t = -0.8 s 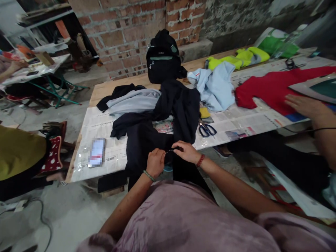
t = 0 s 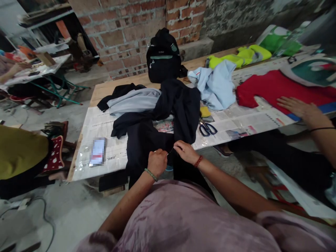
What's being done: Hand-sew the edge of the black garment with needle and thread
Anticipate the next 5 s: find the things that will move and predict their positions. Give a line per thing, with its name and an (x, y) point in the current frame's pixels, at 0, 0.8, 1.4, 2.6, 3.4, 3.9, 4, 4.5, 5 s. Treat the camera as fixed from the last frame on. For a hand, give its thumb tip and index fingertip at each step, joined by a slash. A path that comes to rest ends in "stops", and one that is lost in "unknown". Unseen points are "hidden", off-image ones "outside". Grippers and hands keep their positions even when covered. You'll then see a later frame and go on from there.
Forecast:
sewing needle with thread: (172, 149) (173, 155) (173, 154) (173, 149) (165, 150) (167, 144) (166, 144) (163, 141) (173, 126)
left hand: (166, 156)/(167, 156) (167, 158)/(169, 160) (171, 158)/(171, 161) (163, 159)/(166, 162) (168, 164)/(166, 151) (169, 158)/(170, 159) stops
right hand: (175, 147)/(174, 149) (178, 154)/(174, 153) (176, 152)/(173, 153) (178, 147)/(174, 148) (169, 152)/(163, 152) (168, 143)/(167, 143) (167, 144)/(166, 143) (166, 143)/(163, 143) (178, 131)/(172, 132)

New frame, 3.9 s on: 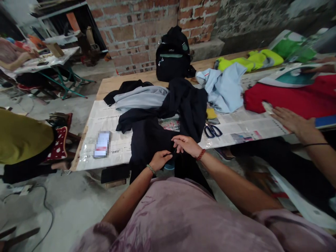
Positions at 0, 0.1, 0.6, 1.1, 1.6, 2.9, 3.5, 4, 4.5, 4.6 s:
sewing needle with thread: (172, 141) (171, 141) (169, 137) (180, 124) (175, 151) (172, 158) stops
right hand: (174, 141)/(172, 141) (172, 141)/(171, 141) (172, 140)/(168, 139) (184, 129)/(179, 130) (180, 151)/(175, 150) (175, 160)/(172, 162) (173, 158)/(172, 161) (173, 161)/(172, 165) (174, 160)/(175, 164) (174, 160)/(175, 164)

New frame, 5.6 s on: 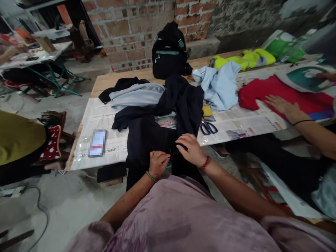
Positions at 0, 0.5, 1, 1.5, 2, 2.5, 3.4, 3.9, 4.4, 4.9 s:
sewing needle with thread: (176, 143) (168, 152) (169, 152) (169, 150) (169, 150) (169, 150) (170, 150) (170, 150) (168, 148) (170, 140)
right hand: (179, 146)/(175, 143) (168, 150)/(169, 150) (168, 148)/(169, 148) (168, 149)/(169, 147) (168, 148)/(170, 147) (169, 148)/(169, 147) (170, 148)/(170, 147) (169, 147)/(170, 146) (169, 147)/(169, 145) (172, 135)/(174, 135)

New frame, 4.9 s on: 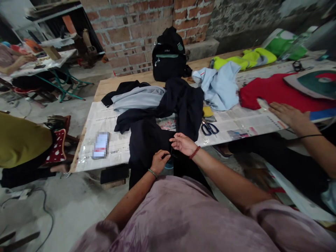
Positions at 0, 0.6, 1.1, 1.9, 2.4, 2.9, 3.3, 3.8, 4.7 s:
sewing needle with thread: (171, 141) (180, 132) (177, 143) (182, 138) (179, 141) (180, 140) (179, 143) (176, 148) (176, 149)
left hand: (169, 155)/(170, 155) (169, 155)/(170, 154) (165, 160)/(165, 152) (127, 144)/(132, 142) (136, 143)/(143, 131) (174, 146)/(175, 146) (171, 151)/(173, 151) (171, 153)/(173, 153) (172, 153)/(174, 153)
right hand: (173, 136)/(175, 136) (183, 135)/(178, 135) (180, 143)/(175, 142) (181, 143)/(181, 144) (179, 146)/(179, 147) (180, 147)/(179, 148) (183, 145)/(178, 144) (179, 148)/(176, 151) (180, 149)/(177, 152)

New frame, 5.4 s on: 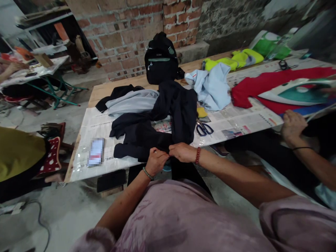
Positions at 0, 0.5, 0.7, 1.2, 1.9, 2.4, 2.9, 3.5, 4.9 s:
sewing needle with thread: (170, 152) (166, 150) (167, 149) (169, 149) (171, 144) (170, 147) (163, 153) stops
left hand: (167, 157)/(170, 157) (166, 156)/(168, 155) (166, 156)/(168, 155) (166, 157)/(169, 156) (163, 154)/(165, 154) stops
right hand: (173, 155)/(173, 159) (170, 150)/(165, 152) (168, 149)/(167, 149) (168, 146)/(171, 150) (173, 146)/(170, 146) (172, 154)/(167, 150) (165, 153)/(163, 154) stops

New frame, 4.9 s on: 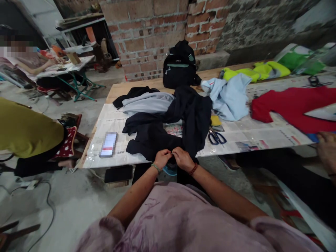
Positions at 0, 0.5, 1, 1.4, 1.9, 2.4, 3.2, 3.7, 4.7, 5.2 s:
sewing needle with thread: (172, 153) (173, 142) (176, 139) (186, 135) (189, 146) (174, 161) (178, 164) (178, 164) (175, 159) (173, 162)
left hand: (173, 155)/(173, 156) (174, 156)/(175, 156) (174, 156)/(174, 157) (174, 156)/(174, 157) (173, 157)/(173, 155) (171, 158)/(172, 157) (170, 168)/(174, 168) (172, 170)/(171, 162) (170, 159)/(172, 160) (169, 159)/(171, 159)
right hand: (174, 153)/(172, 155) (178, 138)/(178, 138) (181, 146)/(176, 146) (190, 140)/(185, 138) (192, 147)/(188, 145) (176, 164)/(174, 165) (180, 166)/(177, 165) (179, 166)/(176, 166) (177, 161)/(177, 163) (175, 164)/(174, 167)

